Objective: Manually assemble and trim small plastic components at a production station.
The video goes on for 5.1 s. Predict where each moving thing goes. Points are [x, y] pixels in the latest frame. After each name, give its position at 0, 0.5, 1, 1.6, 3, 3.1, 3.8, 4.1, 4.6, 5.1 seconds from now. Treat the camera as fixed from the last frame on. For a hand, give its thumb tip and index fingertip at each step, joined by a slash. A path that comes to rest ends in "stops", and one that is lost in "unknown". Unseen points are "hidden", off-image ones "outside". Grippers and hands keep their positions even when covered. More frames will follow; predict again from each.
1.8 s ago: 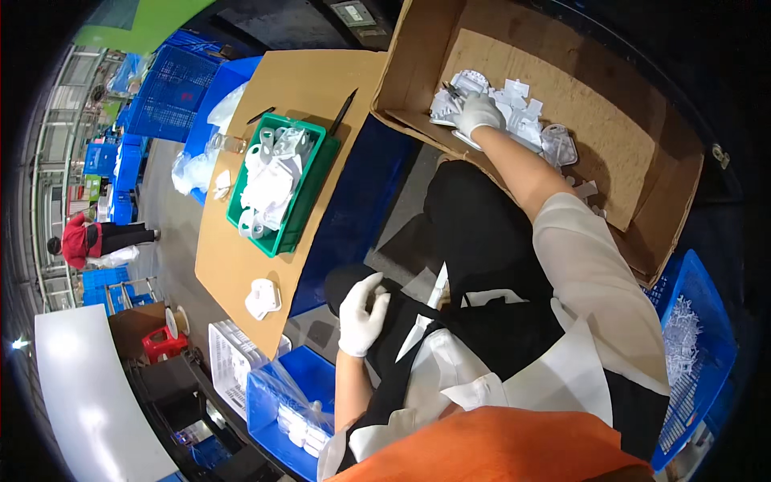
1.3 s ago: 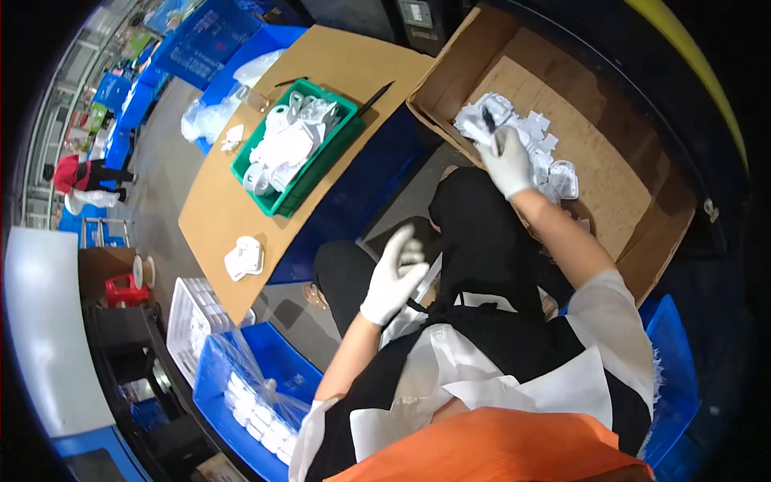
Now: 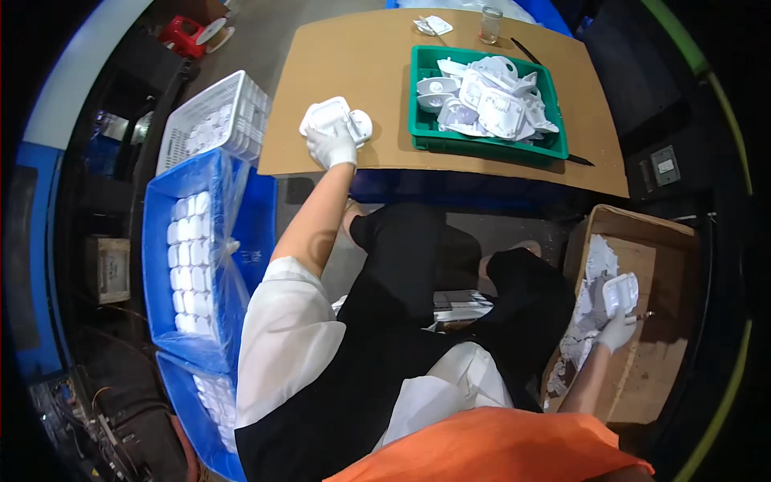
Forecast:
metal cutting pliers: [636, 317] [481, 191] [588, 271] [589, 285] [508, 380] [498, 367] [457, 348] [457, 343] [456, 346] [449, 336]
white plastic part: [325, 118] [370, 91] stops
white plastic part: [620, 293] [460, 202] [314, 115] [337, 116] stops
white plastic part: hidden hidden [607, 307] [585, 287] [488, 381] [473, 391] [476, 374] [475, 374] [479, 374] [473, 347]
left hand: [342, 125]/[310, 127] [396, 160]/[402, 133] [325, 115]/[299, 108] [328, 141]/[323, 142] [415, 323]/[500, 276] [398, 336]/[495, 272] [437, 366]/[496, 286] [437, 364]/[496, 283] [446, 368]/[495, 288] [458, 351]/[486, 289]
right hand: [619, 306]/[622, 309] [467, 216]/[482, 209] [562, 275]/[571, 276] [580, 295]/[588, 295] [472, 409]/[491, 364] [468, 397]/[493, 362] [477, 373]/[480, 345] [481, 371]/[482, 343] [478, 372]/[478, 349] [469, 359]/[466, 343]

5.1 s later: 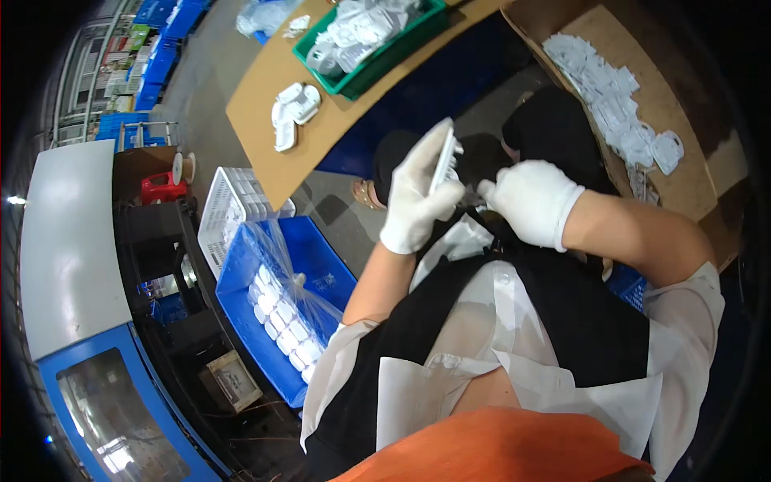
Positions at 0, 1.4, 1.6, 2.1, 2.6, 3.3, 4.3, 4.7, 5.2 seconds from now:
metal cutting pliers: [475, 198] [613, 105] [622, 109] [531, 94] [663, 139] [693, 127] [498, 175] [478, 181] [475, 177]
white plastic part: hidden [594, 110] [600, 111] [502, 122] [281, 149] [274, 142] stops
white plastic part: [667, 151] [667, 151] [667, 151] [667, 151] [659, 158] [673, 96] [427, 142] [443, 153] [449, 141]
left hand: [461, 189]/[447, 128] [380, 148]/[388, 144] [406, 133]/[414, 131] [497, 122]/[493, 101] [276, 137]/[274, 134] [283, 140]/[279, 154] [405, 226]/[405, 83] [437, 245]/[415, 92] [462, 201]/[438, 104]
right hand: [509, 204]/[497, 194] [607, 121]/[615, 116] [608, 117]/[617, 116] [546, 119]/[549, 100] [648, 144]/[649, 149] [680, 127]/[677, 114] [534, 199]/[503, 152] [525, 192]/[498, 165] [521, 184]/[496, 160]

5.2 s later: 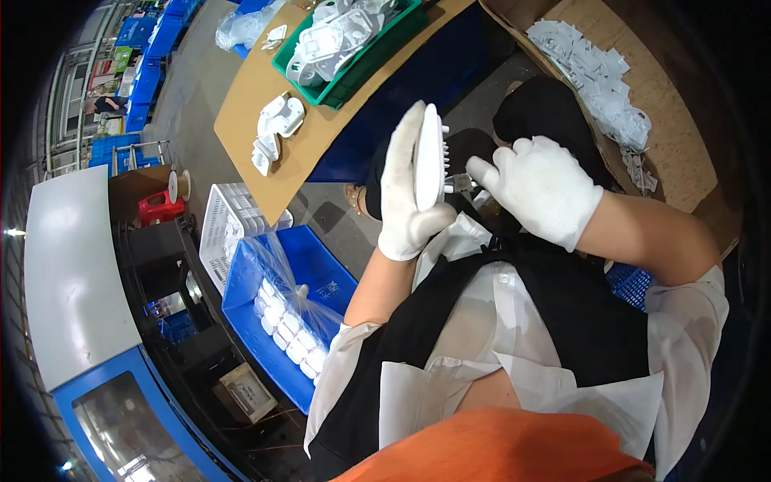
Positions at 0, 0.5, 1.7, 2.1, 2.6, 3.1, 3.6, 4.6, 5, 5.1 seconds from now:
metal cutting pliers: [464, 184] [469, 184] [554, 79] [562, 43] [568, 49] [597, 23] [458, 107] [445, 212] [452, 208] [445, 208]
white plastic part: [430, 157] [447, 150] [248, 93] [279, 70] stops
white plastic part: hidden hidden [561, 36] [557, 69] [558, 71] [565, 38] [461, 192] [367, 176] [384, 161] [386, 166]
left hand: [450, 216]/[418, 113] [456, 159]/[448, 128] [257, 87]/[257, 92] [253, 99]/[258, 103] [367, 167]/[370, 160] [429, 140]/[447, 135] [442, 206]/[483, 148] [360, 250]/[344, 103] [389, 257]/[361, 103] [400, 250]/[362, 113]
right hand: [512, 188]/[485, 165] [496, 187]/[485, 181] [563, 117]/[545, 89] [552, 62]/[567, 60] [544, 54]/[556, 55] [583, 51]/[584, 30] [487, 157]/[466, 120] [521, 220]/[468, 194] [530, 218]/[478, 192] [524, 216]/[474, 195]

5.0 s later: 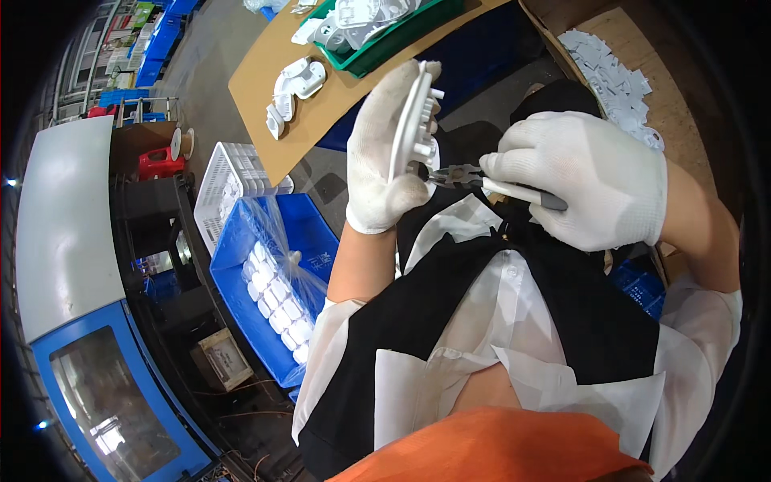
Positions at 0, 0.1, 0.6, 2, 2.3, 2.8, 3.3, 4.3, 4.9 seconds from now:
metal cutting pliers: [476, 180] [468, 179] [493, 180] [613, 115] [605, 105] [606, 103] [572, 114] [498, 168] [488, 176]
white plastic part: [416, 123] [415, 129] [445, 138] [293, 73] [297, 83] stops
white plastic part: hidden hidden hidden [613, 86] [601, 97] [604, 112] [558, 142] [441, 125] [461, 133]
left hand: [422, 204]/[402, 65] [431, 202]/[400, 75] [461, 188]/[443, 88] [288, 33]/[292, 37] [283, 55]/[282, 51] [423, 99]/[433, 95] [547, 185]/[526, 86] [411, 178]/[434, 60] [455, 190]/[451, 83]
right hand: [549, 202]/[504, 168] [543, 199]/[499, 171] [537, 190]/[502, 170] [603, 127]/[605, 110] [600, 118]/[608, 105] [595, 118]/[602, 107] [562, 146]/[561, 110] [540, 185]/[520, 150] [533, 189]/[517, 163]

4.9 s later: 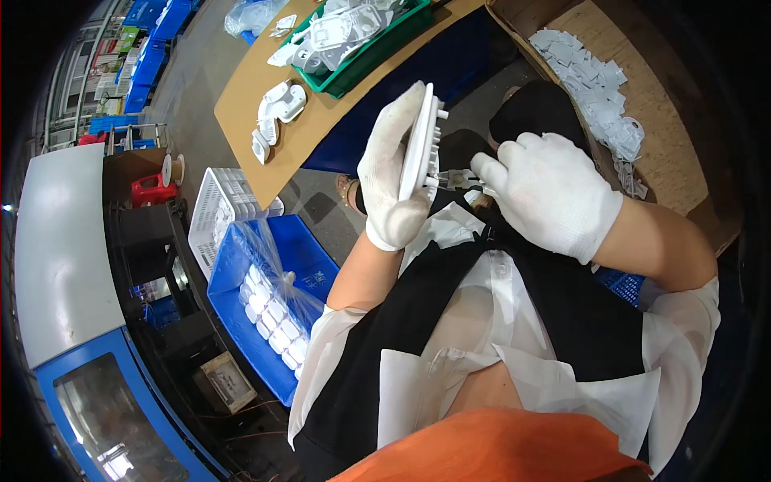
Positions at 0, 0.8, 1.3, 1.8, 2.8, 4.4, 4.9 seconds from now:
metal cutting pliers: [461, 181] [479, 179] [601, 152] [622, 130] [605, 98] [680, 198] [549, 174]
white plastic part: [423, 142] [448, 140] outside hidden hidden hidden hidden
white plastic part: [625, 136] [625, 136] [625, 136] [630, 144] [542, 102] [615, 185] [440, 152]
left hand: [420, 196]/[416, 95] [446, 150]/[444, 107] outside [371, 26]/[371, 28] [515, 178]/[466, 85] [556, 271]/[533, 111] [478, 203]/[410, 86]
right hand: [507, 189]/[489, 165] [505, 184]/[503, 179] [609, 151]/[584, 144] [615, 129]/[616, 129] [586, 92]/[583, 97] [656, 208]/[651, 184] [591, 137]/[528, 151]

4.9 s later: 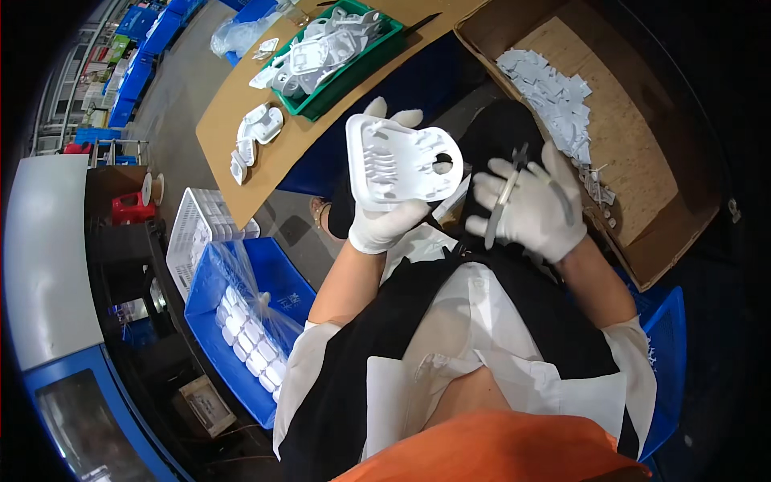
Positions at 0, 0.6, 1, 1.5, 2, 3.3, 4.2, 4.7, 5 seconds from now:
metal cutting pliers: [511, 183] [487, 180] [474, 176] [460, 176] [461, 186] [474, 152] [549, 138] [609, 137] [589, 145]
white plastic part: [402, 163] [396, 170] [404, 174] [414, 172] [427, 174] [349, 118] [340, 27] [348, 28] [348, 28]
left hand: [439, 209]/[378, 106] [427, 204]/[377, 103] [436, 232]/[385, 101] [440, 223]/[404, 108] [441, 220]/[421, 120] [347, 140]/[343, 78] [327, 11]/[317, 13] [316, 7]/[306, 8] [326, 56]/[317, 51]
right hand: [550, 144]/[490, 163] [526, 189]/[500, 153] [509, 182]/[490, 152] [522, 178]/[486, 151] [504, 194]/[498, 173] [508, 178]/[481, 139] [555, 167]/[556, 139] [596, 142]/[601, 144] [579, 148]/[585, 150]

